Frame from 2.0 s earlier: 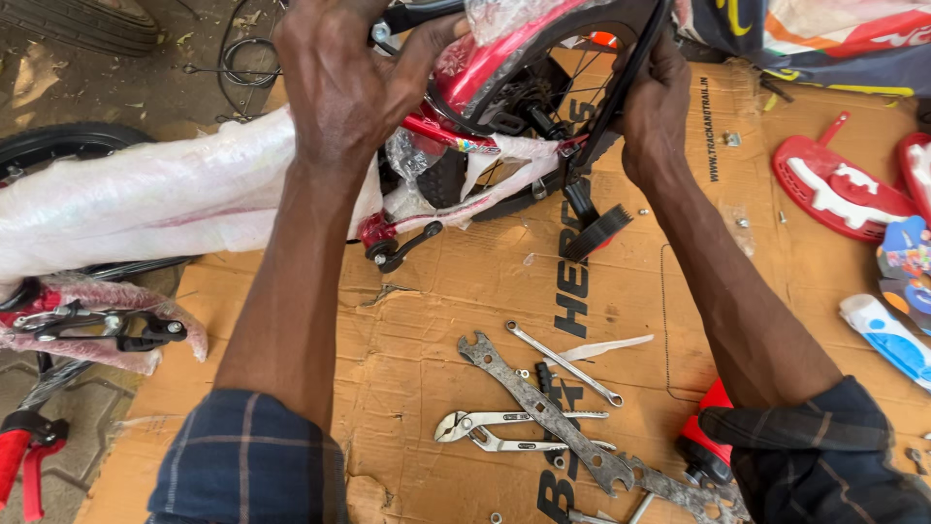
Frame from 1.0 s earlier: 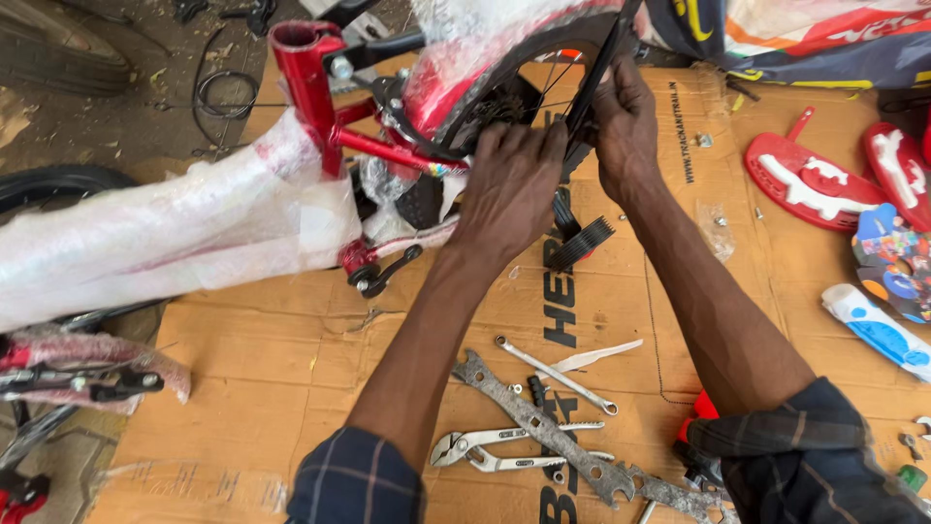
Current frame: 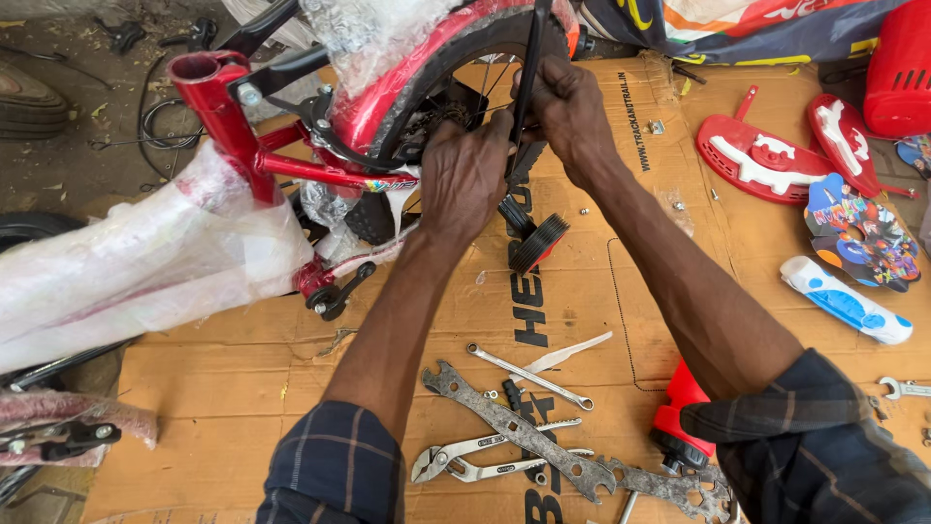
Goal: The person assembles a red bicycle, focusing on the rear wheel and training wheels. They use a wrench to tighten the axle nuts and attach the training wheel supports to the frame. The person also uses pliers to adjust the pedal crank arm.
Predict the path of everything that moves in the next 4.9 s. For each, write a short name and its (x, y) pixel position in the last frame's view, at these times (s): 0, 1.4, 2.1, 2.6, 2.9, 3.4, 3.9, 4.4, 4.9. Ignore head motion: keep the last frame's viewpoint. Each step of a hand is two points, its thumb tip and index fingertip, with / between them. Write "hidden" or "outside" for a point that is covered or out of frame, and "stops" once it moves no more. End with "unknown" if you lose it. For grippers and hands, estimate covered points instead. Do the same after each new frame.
bubble-wrapped rear carrier with black stays: (529, 70) (523, 79) (518, 92) (526, 92) (531, 91) (539, 91) (534, 85) (534, 93) (533, 94)
short silver ring spanner: (529, 376) (529, 376) (529, 376) (512, 372) (575, 345) (607, 384) stops
left hand: (505, 141)/(502, 129) (520, 151)/(507, 133) (510, 163)/(485, 131) (514, 151)/(491, 135) (517, 148)/(493, 145) (528, 175)/(493, 171) (522, 174)/(485, 167) (523, 177)/(482, 159) (522, 171)/(485, 167)
right hand: (518, 70)/(519, 94) (521, 75)/(518, 95) (527, 107)/(527, 122) (538, 384)/(537, 356) (589, 384)/(586, 366) (535, 456)/(521, 444) (518, 213)/(524, 197) (513, 204)/(516, 202) (532, 189)/(512, 217)

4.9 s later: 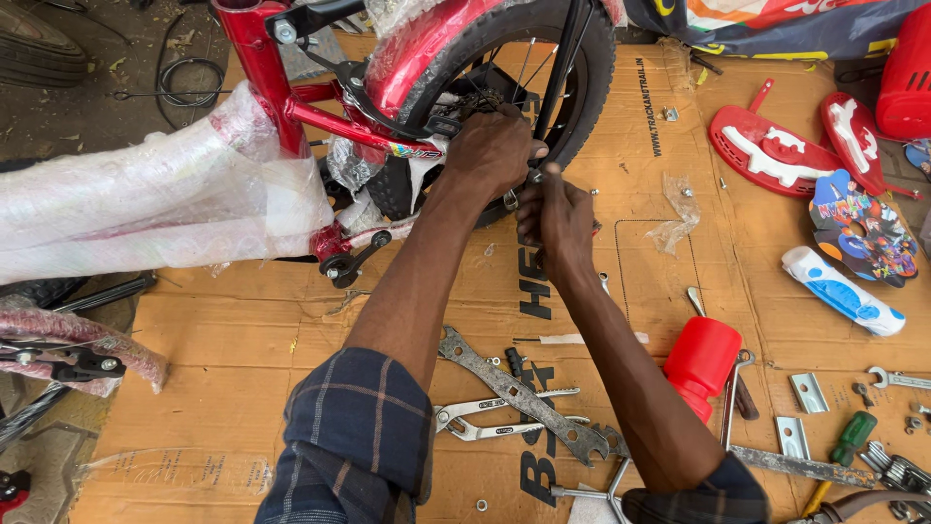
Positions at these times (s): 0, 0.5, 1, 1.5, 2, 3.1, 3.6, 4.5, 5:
red children's bicycle: (298, 157) (299, 162) (295, 155) (299, 159) (297, 156) (301, 156) (305, 157) (254, 182) (322, 164)
bubble-wrapped rear carrier with black stays: (560, 70) (563, 67) (563, 65) (560, 73) (567, 61) (569, 58) (571, 58) (622, 117) (622, 117)
training wheel with black bracket: hidden hidden (539, 263) (549, 255) (556, 250) (564, 246) (564, 246) (544, 265) (546, 309)
long offset ring spanner: hidden hidden hidden hidden hidden hidden (506, 239) (405, 348) (405, 348)
small steel axle nut: (535, 176) (535, 178) (554, 234) stops
left hand: (545, 148)/(507, 142) (546, 149)/(510, 145) (503, 162)/(505, 140) (503, 158)/(507, 138) (505, 150)/(509, 149) (517, 140)/(516, 136) (514, 145)/(520, 145) outside/(251, 5) outside/(283, 44)
right hand: (554, 165)/(532, 193) (499, 215)/(520, 213) (516, 203)/(532, 198) (528, 200)/(527, 194) (529, 196)/(525, 186) (515, 240)/(511, 222) (495, 275)/(492, 258) (519, 210)/(542, 208) (525, 257)/(546, 246)

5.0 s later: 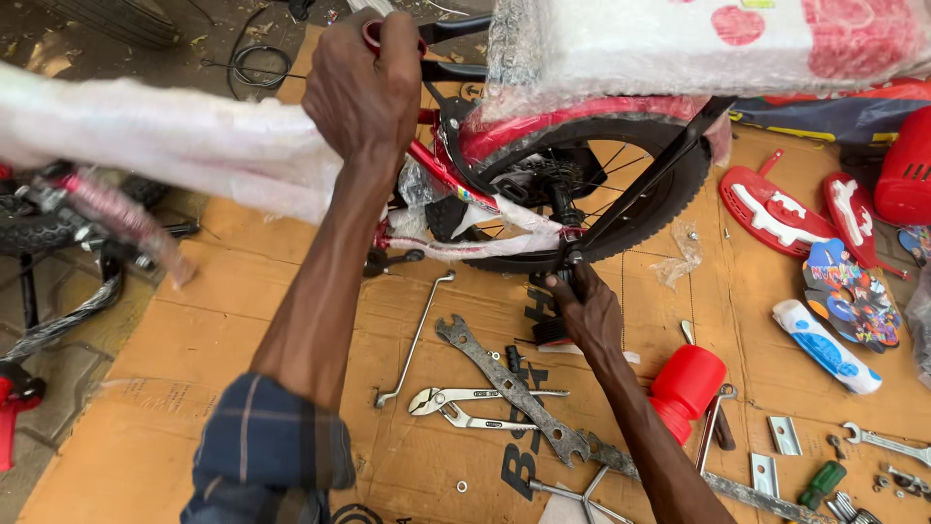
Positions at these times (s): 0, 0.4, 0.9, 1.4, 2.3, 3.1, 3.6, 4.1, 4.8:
red children's bicycle: (400, 160) (405, 179) (400, 180) (409, 172) (413, 171) (411, 176) (410, 176) (414, 176) (406, 180)
training wheel with black bracket: (554, 329) (556, 335) (582, 335) (555, 341) (561, 334) (554, 336) (555, 335) (567, 337) (565, 343)
left hand: (393, 18)/(391, 56) (405, 27)/(388, 55) (391, 31)/(388, 52) (391, 30)/(396, 60) (389, 37)/(396, 60) (395, 31)/(392, 62) (393, 30)/(395, 56) stops
right hand: (547, 277)/(565, 271) (553, 284)/(567, 281) (566, 282)/(572, 277) (558, 276)/(555, 269) (562, 274)/(558, 262) (570, 264)/(580, 267) (555, 277)/(593, 266) (566, 278)/(564, 278) (562, 285)/(562, 269)

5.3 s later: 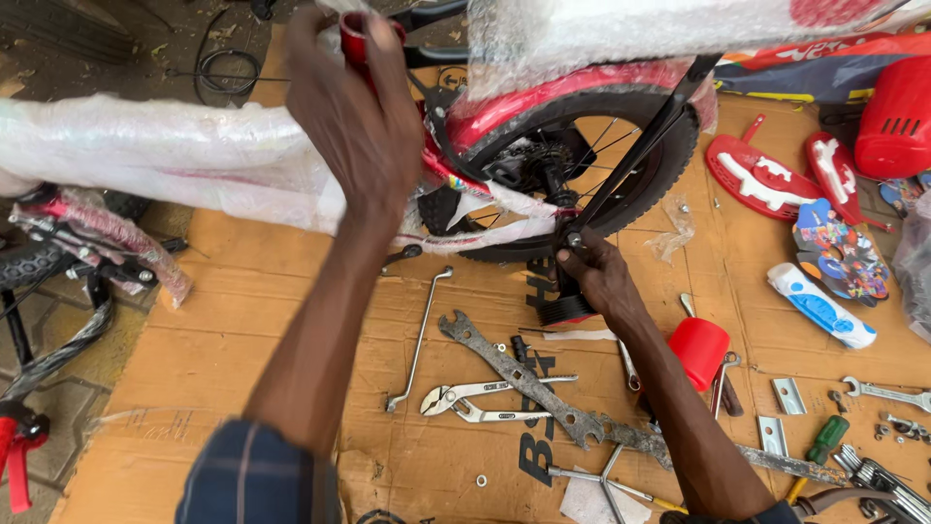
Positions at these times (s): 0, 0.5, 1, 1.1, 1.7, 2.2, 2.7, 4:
red children's bicycle: (415, 167) (369, 153) (364, 153) (366, 154) (370, 153) (366, 149) (373, 155) (367, 159)
long offset ring spanner: (420, 336) hidden hidden hidden hidden hidden (440, 401) (633, 244)
left hand: (390, 45)/(348, 34) (553, 230)/(557, 207) (564, 225)/(555, 217) (564, 232)/(554, 218) (570, 231)/(559, 223) (568, 219)/(558, 219) (541, 219)/(557, 203) (578, 246)/(560, 193)
right hand: (561, 254)/(556, 245) (556, 252)/(550, 236) (569, 226)/(563, 251) (566, 234)/(577, 244) (565, 233)/(577, 251) (540, 267)/(538, 275) (438, 360)/(451, 358) (630, 262)/(627, 247)

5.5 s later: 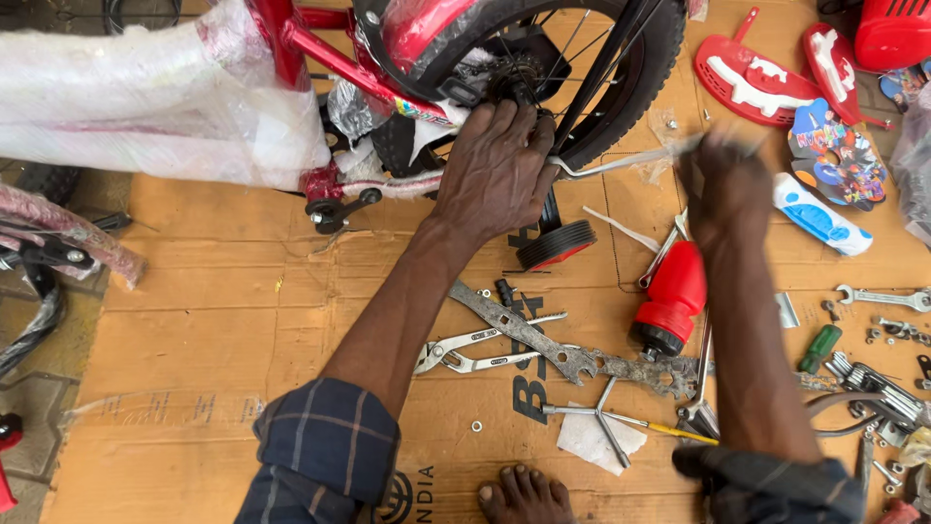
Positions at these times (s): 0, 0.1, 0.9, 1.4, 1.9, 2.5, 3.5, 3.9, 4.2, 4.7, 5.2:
red children's bicycle: (298, 93) (298, 95) (296, 86) (303, 88) (302, 86) (310, 79) (298, 82) (303, 84) (304, 80) (303, 75) (299, 75)
long offset ring spanner: (647, 156) (631, 197) (675, 132) (676, 153) (643, 175) (642, 190) (637, 148) (677, 174) (607, 193) (609, 189) (679, 144)
right hand: (684, 161)/(709, 123) (703, 178)/(748, 183) (566, 169)/(567, 157) (565, 175)/(573, 168) (561, 176)/(558, 184) (570, 187)/(575, 181) (594, 191)/(587, 181) (573, 196)/(579, 187) (567, 174)/(557, 184) (564, 172)/(558, 184) (572, 168)/(577, 163)

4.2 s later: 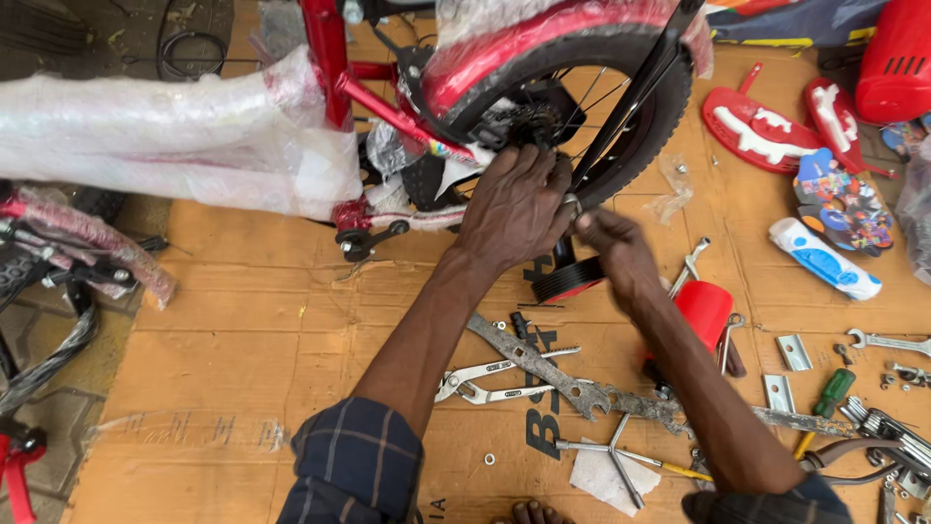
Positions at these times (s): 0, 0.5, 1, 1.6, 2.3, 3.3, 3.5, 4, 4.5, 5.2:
red children's bicycle: (342, 131) (341, 127) (337, 127) (336, 126) (333, 130) (397, 135) (353, 131) stops
long offset ring spanner: (611, 230) (612, 227) (675, 187) (692, 148) (689, 129) (671, 195) (668, 187) (600, 243) (687, 147) (688, 183)
left hand: (568, 205)/(555, 160) (566, 202)/(553, 158) (567, 204)/(552, 161) (560, 200)/(549, 164) (558, 197)/(548, 172) (335, 47)/(257, 25) outside outside outside outside/(314, 3)
right hand: (573, 213)/(564, 222) (571, 211)/(565, 222) (577, 207)/(582, 203) (587, 208)/(590, 203) (595, 203)/(586, 203) (575, 211)/(583, 210) (572, 206)/(585, 214) (569, 227)/(570, 235) (584, 209)/(585, 205) (595, 225)/(592, 220)

